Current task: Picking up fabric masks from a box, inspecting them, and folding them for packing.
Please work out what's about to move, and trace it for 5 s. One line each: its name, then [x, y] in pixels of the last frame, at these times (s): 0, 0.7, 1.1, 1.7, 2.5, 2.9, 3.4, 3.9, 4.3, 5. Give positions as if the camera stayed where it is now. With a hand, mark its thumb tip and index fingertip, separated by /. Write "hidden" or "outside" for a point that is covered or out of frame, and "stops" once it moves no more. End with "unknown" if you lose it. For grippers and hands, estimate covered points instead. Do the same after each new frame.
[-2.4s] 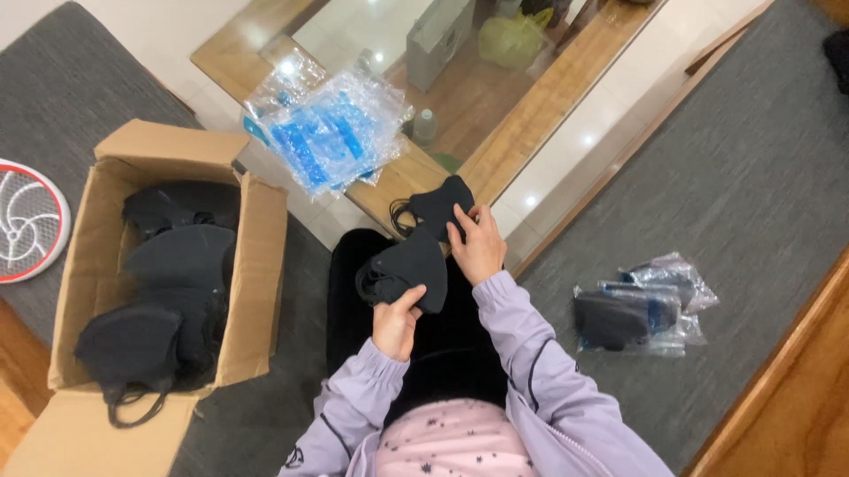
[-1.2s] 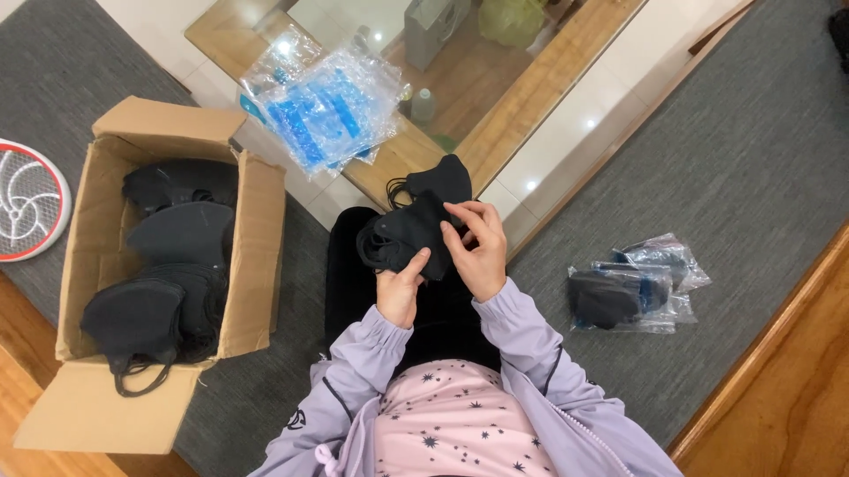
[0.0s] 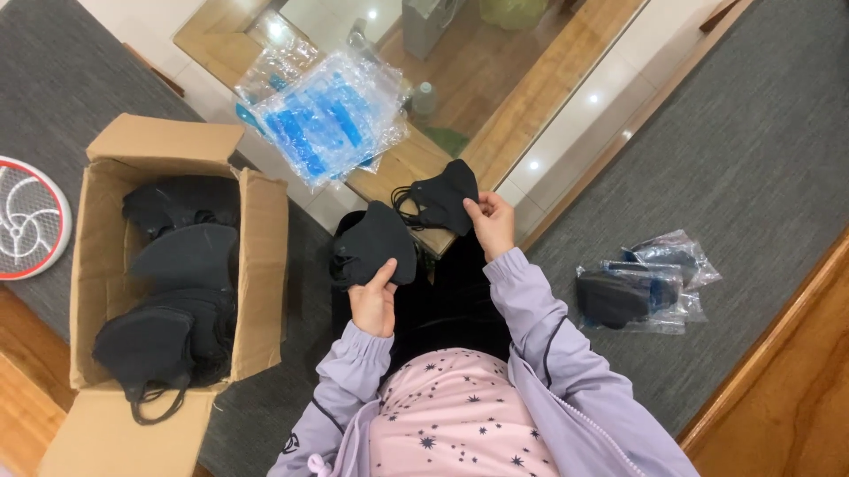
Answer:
stack of black fabric masks: [375, 248] [386, 249] [395, 249] [402, 246] [405, 234] [407, 246] [388, 248] [379, 245] [375, 240] [385, 247]
black fabric mask: hidden hidden hidden hidden hidden [423, 231] [419, 218] [431, 196] [442, 195] [442, 196]
left hand: [396, 258]/[375, 246] [408, 261]/[389, 243] [413, 268]/[400, 254] [417, 260]/[406, 244] [423, 245]/[411, 228] [429, 258]/[411, 241] [412, 250]/[399, 234] [399, 249]/[382, 235] [397, 248]/[376, 235] [408, 259]/[390, 243]
right hand: [467, 199]/[469, 198] [450, 212]/[456, 190] [447, 211]/[454, 188] [448, 212]/[454, 190] [461, 200]/[451, 191] [432, 211]/[432, 196] [424, 253]/[429, 242] [461, 212]/[459, 210] [464, 213]/[465, 213] [448, 222]/[455, 205]

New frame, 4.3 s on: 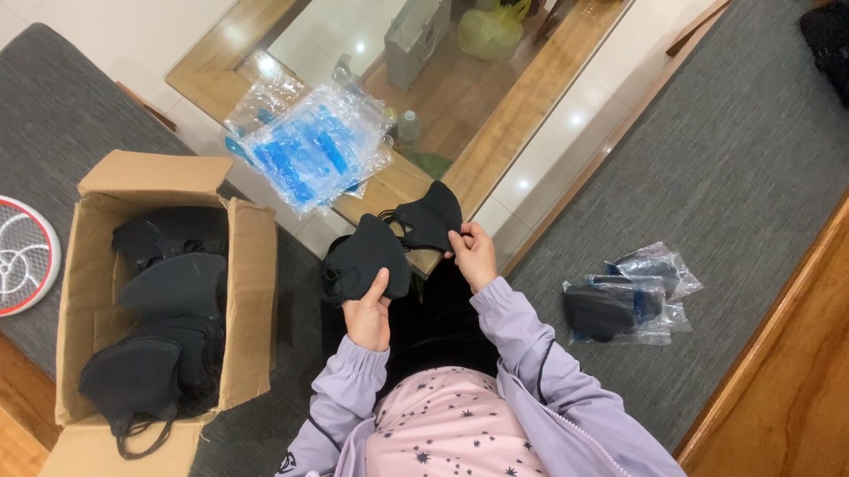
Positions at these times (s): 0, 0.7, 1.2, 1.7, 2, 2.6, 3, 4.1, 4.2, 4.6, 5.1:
stack of black fabric masks: [366, 262] [376, 268] [382, 269] [385, 272] [392, 275] [394, 279] [376, 275] [366, 267] [368, 266] [378, 269] [381, 272]
black fabric mask: hidden hidden hidden hidden hidden [406, 269] [393, 255] [428, 218] stops
left hand: [388, 269]/[367, 257] [399, 280]/[381, 264] [399, 277]/[383, 259] [402, 278]/[385, 262] [412, 281]/[393, 264] [414, 285]/[397, 271] [400, 278]/[386, 265] [385, 271]/[363, 260] [386, 272]/[366, 260] [396, 276]/[378, 263] [397, 278]/[382, 265]
right hand: [453, 233]/[454, 232] [437, 243]/[444, 226] [436, 244]/[443, 228] [440, 244]/[445, 228] [428, 234]/[426, 221] [416, 250]/[418, 244] [408, 271]/[413, 261] [451, 232]/[457, 220] [450, 234]/[462, 216] [440, 239]/[445, 216] [437, 241]/[442, 217]

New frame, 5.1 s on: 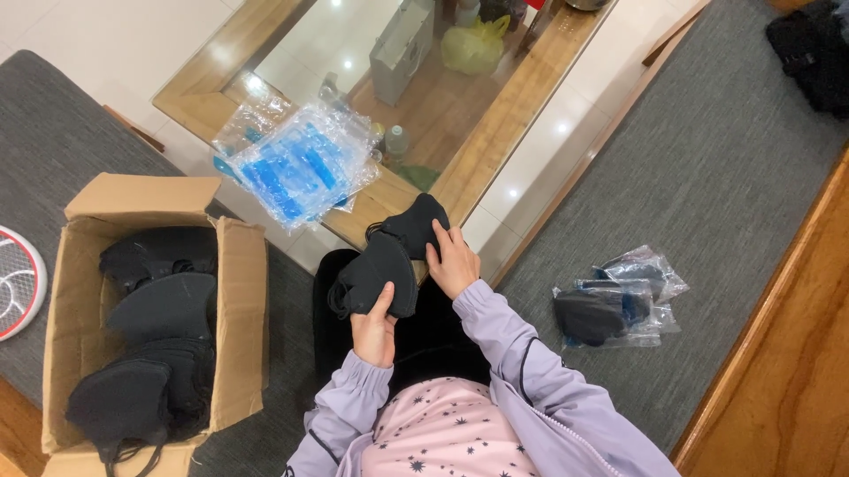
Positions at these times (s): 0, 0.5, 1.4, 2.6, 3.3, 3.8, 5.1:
stack of black fabric masks: [375, 278] [381, 280] [391, 287] [356, 278] [369, 281] [373, 281] [388, 291]
black fabric mask: hidden hidden [400, 276] [415, 229] stops
left hand: [392, 283]/[377, 271] [397, 286]/[382, 272] [410, 289]/[397, 275] [368, 282]/[347, 273] [387, 283]/[370, 270] [390, 282]/[374, 270] [405, 292]/[395, 281]
right hand: [430, 246]/[435, 223] [430, 243]/[436, 223] [411, 257]/[415, 251] [438, 235]/[439, 229] [434, 241]/[440, 219] [433, 240]/[439, 219] [404, 254]/[412, 254]

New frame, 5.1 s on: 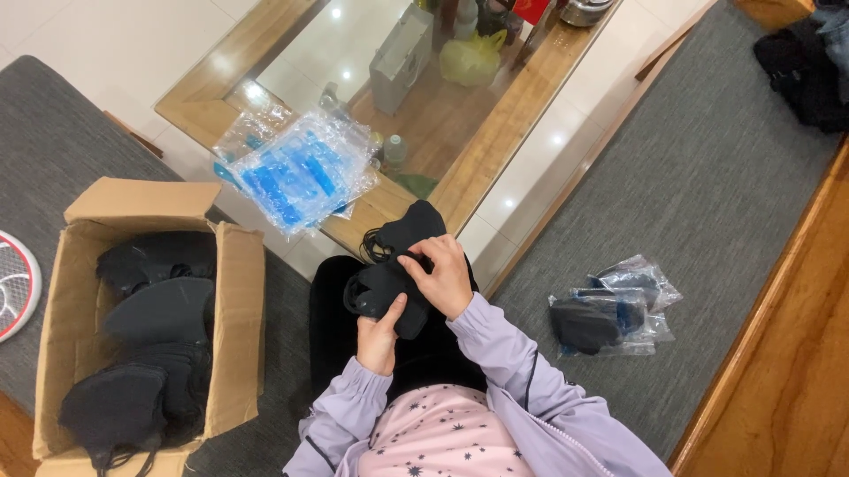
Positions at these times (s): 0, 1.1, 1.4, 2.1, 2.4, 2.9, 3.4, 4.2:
stack of black fabric masks: [386, 295] [346, 280] [358, 282] [371, 282] [373, 283] [382, 284] [387, 287] [365, 285]
black fabric mask: [395, 284] [410, 231] [412, 233] [413, 232] [417, 224] stops
black fabric mask: hidden hidden hidden hidden hidden hidden [395, 279] [388, 261]
left hand: [403, 296]/[393, 285] [358, 285]/[344, 274] [371, 287]/[356, 277] [384, 286]/[372, 277] [386, 288]/[374, 278] [394, 289]/[385, 277] [402, 293]/[393, 279] [385, 286]/[375, 275]
right hand: [402, 259]/[410, 258] [434, 242]/[436, 241] [435, 247]/[444, 233] [435, 247]/[442, 224] [435, 248]/[437, 227] [407, 252]/[408, 234] [402, 258]/[398, 236] [394, 287]/[398, 287]

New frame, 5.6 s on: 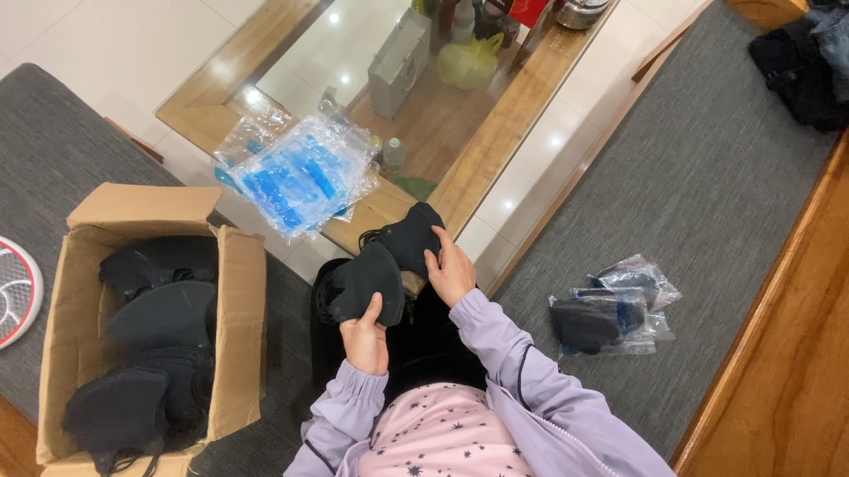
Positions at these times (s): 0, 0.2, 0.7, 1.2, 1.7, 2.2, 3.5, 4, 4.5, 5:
stack of black fabric masks: [363, 288] [366, 288] [373, 287] [387, 289] [387, 294] [367, 292] [349, 285] [363, 285] [371, 286] [386, 289]
black fabric mask: hidden hidden hidden hidden [397, 283] [389, 266] [410, 238] [413, 238] [413, 230] [413, 230]
left hand: [379, 293]/[364, 281] [381, 294]/[366, 282] [385, 291]/[374, 281] [400, 294]/[390, 281] [404, 299]/[395, 288] [387, 293]/[380, 282] [363, 292]/[347, 281] [376, 290]/[362, 279] [382, 290]/[374, 279] [398, 297]/[390, 284]
right hand: [431, 253]/[436, 231] [428, 253]/[433, 232] [427, 252]/[432, 230] [397, 263]/[397, 240] [402, 256]/[404, 256] [393, 287]/[400, 277] [428, 251]/[435, 235] [427, 256]/[433, 231] [425, 254]/[433, 229] [401, 261]/[400, 241]

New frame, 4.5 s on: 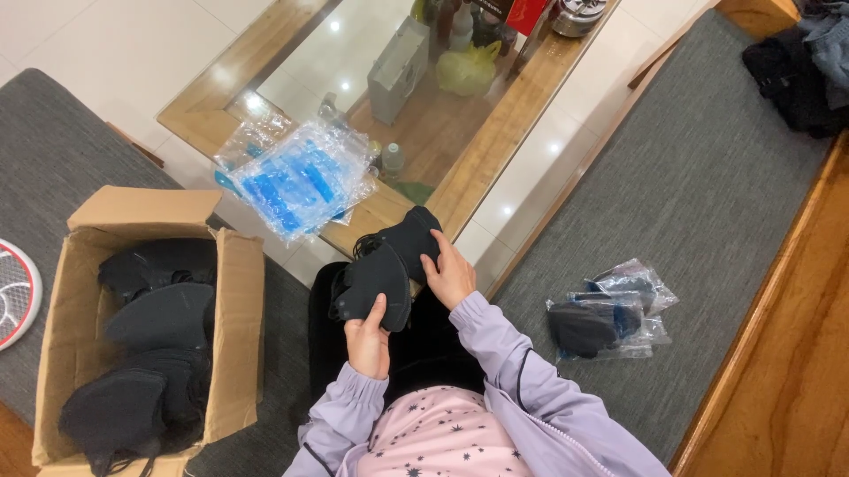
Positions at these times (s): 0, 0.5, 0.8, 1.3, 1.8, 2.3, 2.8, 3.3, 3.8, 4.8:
stack of black fabric masks: [371, 290] [386, 293] [387, 298] [369, 297] [364, 300] [344, 294] [363, 306] [381, 302] [391, 308] [394, 312]
black fabric mask: hidden hidden [395, 286] [382, 269] [384, 263] [411, 245] stops
left hand: [383, 294]/[374, 283] [398, 301]/[390, 288] [399, 303]/[393, 290] [384, 297]/[377, 286] [380, 298]/[369, 285] [352, 305]/[354, 297] [373, 315]/[379, 316] [387, 313]/[392, 301] [398, 317]/[405, 308] [400, 319]/[404, 308]
right hand: [425, 258]/[433, 234] [402, 265]/[400, 245] [405, 261]/[404, 259] [397, 288]/[404, 263] [412, 267]/[409, 265] [433, 254]/[438, 244] [435, 254]/[440, 233] [435, 253]/[437, 233] [433, 256]/[434, 234] [414, 294]/[414, 273]

